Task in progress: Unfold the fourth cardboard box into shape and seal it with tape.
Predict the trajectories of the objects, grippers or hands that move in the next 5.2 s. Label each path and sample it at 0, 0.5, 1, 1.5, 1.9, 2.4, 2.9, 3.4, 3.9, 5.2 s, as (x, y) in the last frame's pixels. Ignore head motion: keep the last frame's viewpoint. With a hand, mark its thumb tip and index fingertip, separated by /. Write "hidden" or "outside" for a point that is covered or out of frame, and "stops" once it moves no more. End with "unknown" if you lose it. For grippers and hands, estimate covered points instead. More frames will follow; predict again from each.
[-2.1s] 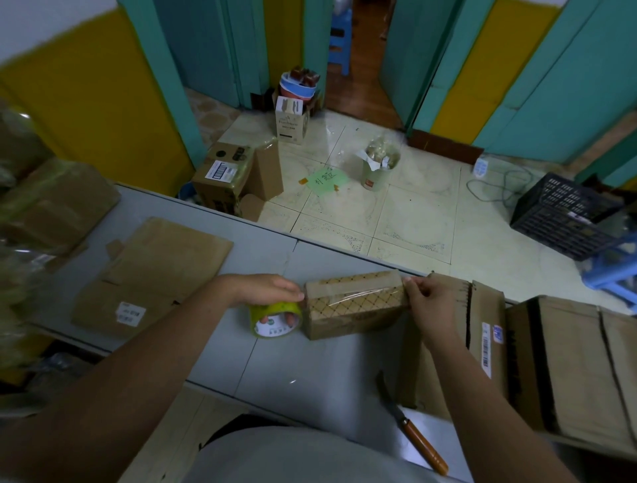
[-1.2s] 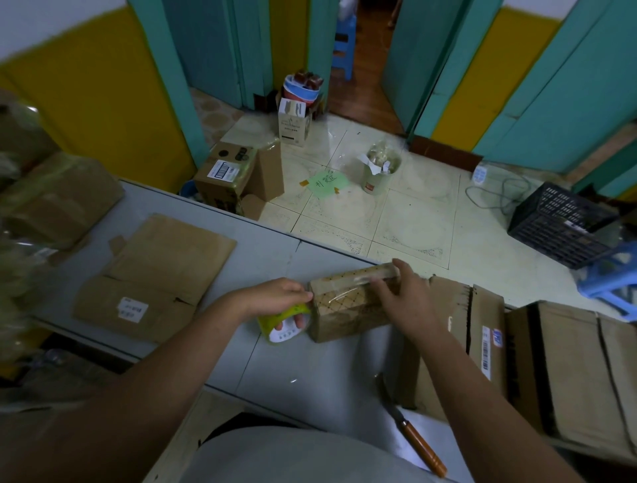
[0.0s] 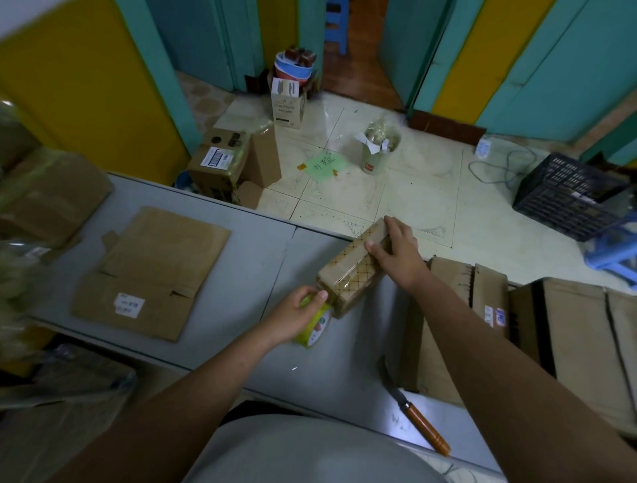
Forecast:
small patterned cardboard box: (355, 267) (357, 269) (364, 269) (357, 264) (356, 264) (348, 262) (347, 254) stops
yellow-green tape roll: (314, 323) (310, 323) (311, 328) (307, 315) (302, 324) (295, 337) (299, 332) (297, 335) (297, 336) (292, 334)
curved knife with wooden handle: (411, 410) (411, 410) (409, 409) (407, 408) (382, 373) (344, 325) (348, 310) (345, 310) (336, 309) (338, 354)
left hand: (325, 293)/(326, 302) (333, 289)/(324, 296) (333, 299)/(319, 284) (330, 307)/(323, 280) (314, 307)/(318, 287) (321, 311)/(314, 267) (321, 305)/(331, 263) (322, 307)/(328, 260) (319, 310)/(329, 261) (314, 301)/(329, 263)
right hand: (367, 241)/(387, 216) (368, 240)/(388, 215) (395, 356)/(390, 369) (409, 429)/(415, 412) (382, 388)/(380, 380) (344, 335)/(341, 326) (352, 316)/(347, 308) (347, 314)/(351, 328) (336, 309)/(343, 317) (330, 302)/(333, 272)

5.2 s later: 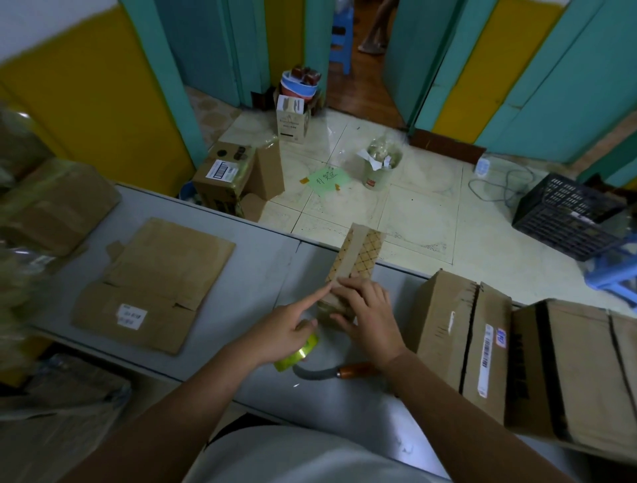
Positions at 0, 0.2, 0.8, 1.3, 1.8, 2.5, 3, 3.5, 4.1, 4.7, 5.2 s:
small patterned cardboard box: (353, 267) (356, 265) (347, 266) (349, 267) (369, 272) (404, 302) (415, 300) stops
yellow-green tape roll: (297, 351) (300, 348) (304, 322) (308, 316) (327, 313) (364, 324) (373, 323) (373, 321) (368, 317) (367, 318) (359, 313)
left hand: (319, 317)/(335, 279) (327, 322)/(338, 279) (324, 335)/(314, 259) (327, 330)/(318, 256) (349, 327)/(343, 256) (380, 346)/(389, 271) (391, 352)/(413, 277) (396, 351)/(407, 270) (389, 320)/(370, 325) (382, 315)/(374, 325) (395, 319)/(342, 317)
right hand: (334, 318)/(337, 288) (330, 311)/(338, 290) (330, 303)/(333, 284) (340, 298)/(341, 288) (365, 318)/(366, 286) (421, 360)/(424, 330) (391, 323)/(387, 309) (391, 320)/(385, 318) (409, 321)/(404, 326) (415, 313)/(417, 319) (443, 325)/(439, 328)

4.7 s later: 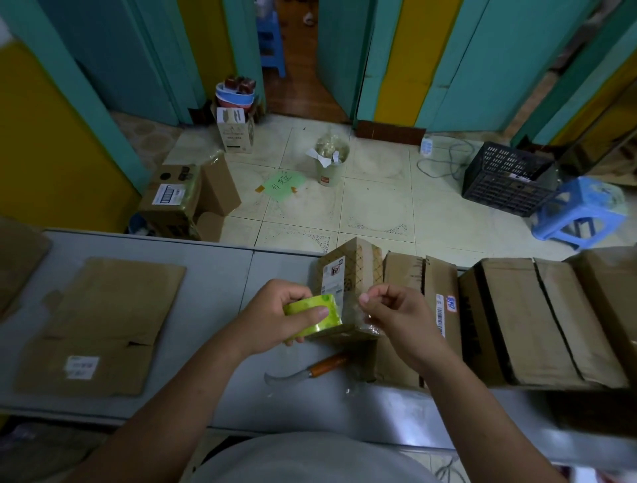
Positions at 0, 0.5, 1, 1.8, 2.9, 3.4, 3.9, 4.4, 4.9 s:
small patterned cardboard box: (350, 288) (350, 288) (351, 291) (312, 275) (312, 275) (306, 276) (304, 275) (295, 263) (291, 260)
yellow-green tape roll: (313, 315) (306, 312) (305, 309) (254, 322) (254, 323) (252, 323) (261, 327) (288, 324) (285, 320)
left hand: (327, 309)/(319, 320) (340, 310)/(290, 319) (332, 311)/(309, 304) (289, 314)/(295, 305) (289, 314)/(295, 306) (284, 316)/(281, 312) (285, 315)/(284, 306) (309, 301)/(296, 292) (308, 297)/(302, 256)
right hand: (360, 299)/(363, 305) (386, 305)/(384, 309) (383, 305)/(379, 311) (340, 296)/(342, 300) (342, 313)/(344, 311) (328, 313)/(324, 316) (324, 306)/(320, 296) (332, 276)/(328, 269) (346, 292)/(341, 291)

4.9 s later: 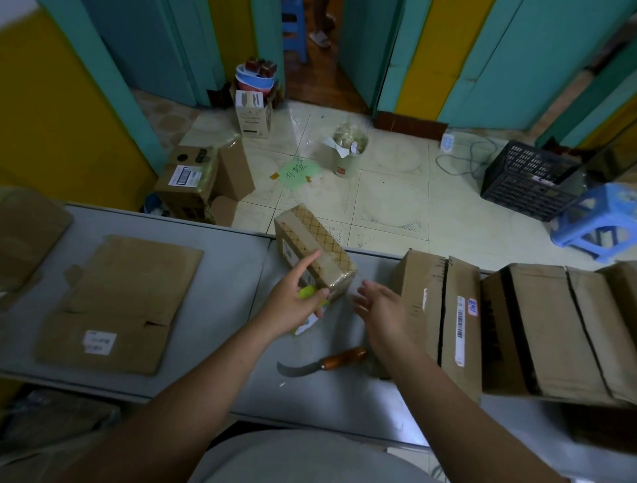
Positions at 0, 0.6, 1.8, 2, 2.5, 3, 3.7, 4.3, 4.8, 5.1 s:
yellow-green tape roll: (304, 312) (290, 311) (286, 308) (285, 308) (284, 307) (277, 307) (267, 299) (282, 286) (271, 265) (272, 256)
curved knife with wooden handle: (324, 364) (335, 351) (324, 295) (328, 303) (331, 366) (321, 392) stops
left hand: (328, 290)/(325, 248) (306, 297)/(320, 250) (319, 296)/(324, 245) (315, 295)/(324, 245) (307, 296)/(324, 247) (296, 296)/(318, 249) (281, 307)/(287, 252) (294, 287)/(313, 256) (304, 272)/(309, 262) (324, 289)/(315, 273)
right hand: (365, 287)/(360, 286) (341, 357)/(343, 354) (327, 296)/(328, 308) (331, 306)/(332, 320) (335, 363)/(341, 365) (337, 297)/(333, 292) (308, 287)/(326, 262) (304, 309)/(310, 266) (327, 289)/(320, 264) (321, 286)/(319, 261)

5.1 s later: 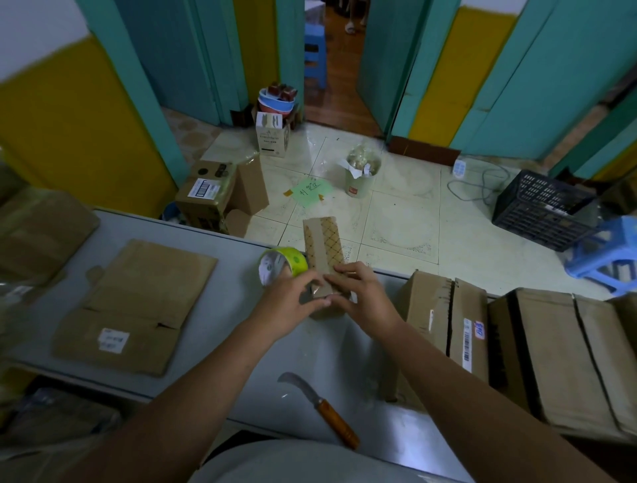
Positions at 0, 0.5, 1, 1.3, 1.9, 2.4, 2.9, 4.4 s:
small patterned cardboard box: (324, 265) (325, 265) (326, 264) (330, 264) (334, 265) (334, 265) (335, 266) (357, 303)
yellow-green tape roll: (283, 267) (292, 262) (290, 261) (290, 262) (290, 261) (292, 260) (296, 260) (291, 255)
left hand: (331, 302)/(323, 285) (328, 304)/(325, 286) (326, 303)/(324, 284) (326, 301)/(324, 284) (324, 298)/(323, 283) (326, 298)/(325, 283) (323, 300)/(325, 286) (320, 269)/(321, 258)
right hand: (329, 299)/(327, 275) (342, 300)/(334, 276) (350, 300)/(348, 297) (351, 304)/(351, 298) (361, 303)/(348, 293) (343, 303)/(345, 294) (346, 238)/(369, 215) (359, 336)/(393, 305)

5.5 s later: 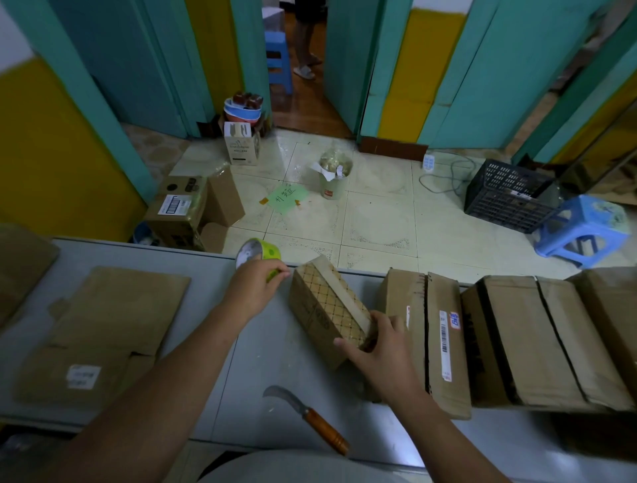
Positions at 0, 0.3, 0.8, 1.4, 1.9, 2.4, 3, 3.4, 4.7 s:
small patterned cardboard box: (331, 311) (330, 310) (327, 312) (321, 315) (322, 313) (331, 305) (360, 302) (361, 305) (357, 311)
yellow-green tape roll: (258, 257) (257, 260) (253, 260) (254, 259) (264, 276) (273, 267) (321, 292) (308, 294) (310, 294)
left hand: (286, 275)/(289, 275) (286, 279)/(288, 277) (284, 275)/(285, 276) (286, 277)/(285, 267) (284, 265)/(288, 280) (312, 275)/(295, 257) (354, 307)/(344, 281) (322, 302)/(322, 290) (317, 310)/(315, 279)
right hand: (338, 341)/(367, 307) (339, 340)/(369, 307) (338, 341)/(365, 307) (335, 346)/(357, 310) (336, 344)/(358, 308) (334, 336)/(364, 308) (347, 349)/(376, 320) (360, 342)/(395, 301) (334, 298)/(330, 285)

